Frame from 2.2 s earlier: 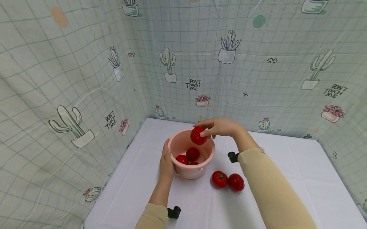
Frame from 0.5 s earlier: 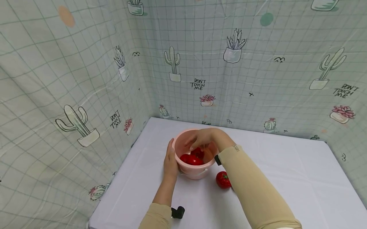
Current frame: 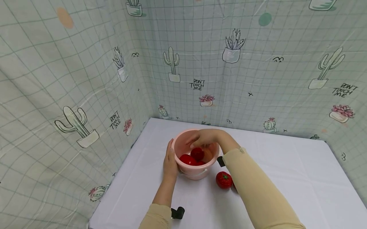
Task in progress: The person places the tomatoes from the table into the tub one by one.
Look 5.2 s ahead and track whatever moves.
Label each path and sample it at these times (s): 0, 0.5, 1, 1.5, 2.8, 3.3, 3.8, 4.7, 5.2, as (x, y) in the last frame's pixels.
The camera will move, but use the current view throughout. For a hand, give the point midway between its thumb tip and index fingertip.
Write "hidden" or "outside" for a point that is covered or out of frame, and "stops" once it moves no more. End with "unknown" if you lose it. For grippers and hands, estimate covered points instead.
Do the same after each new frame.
red tomato: (240, 184) (240, 184) (240, 184) (240, 184) (242, 184) (242, 183) (243, 175) (244, 154) (237, 139)
right hand: (190, 146) (204, 137) (225, 146) (235, 165) (235, 174) (235, 173) (237, 166) (237, 146) (231, 132)

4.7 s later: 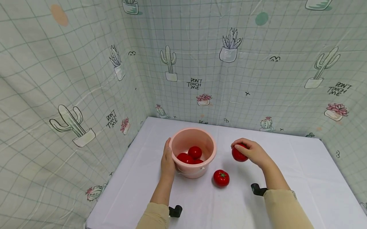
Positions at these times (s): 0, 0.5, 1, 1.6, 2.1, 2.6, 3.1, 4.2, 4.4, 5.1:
red tomato: (240, 153) (233, 138) (222, 130) (204, 130) (195, 134) (195, 152) stops
right hand: (234, 145) (227, 131) (215, 125) (197, 125) (188, 131) (184, 137) (185, 137) (208, 136) (215, 137) (216, 166)

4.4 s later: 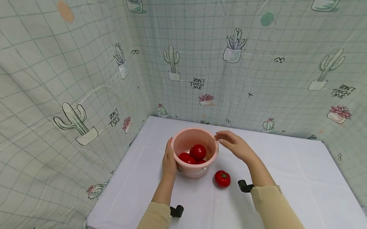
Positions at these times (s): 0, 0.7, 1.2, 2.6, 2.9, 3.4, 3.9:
red tomato with green stem: (222, 179) (222, 179) (223, 179) (227, 156) (228, 145) (222, 133) (206, 132)
right hand: (217, 137) (217, 167) (217, 172) (221, 151) (223, 140) (216, 130) (202, 129)

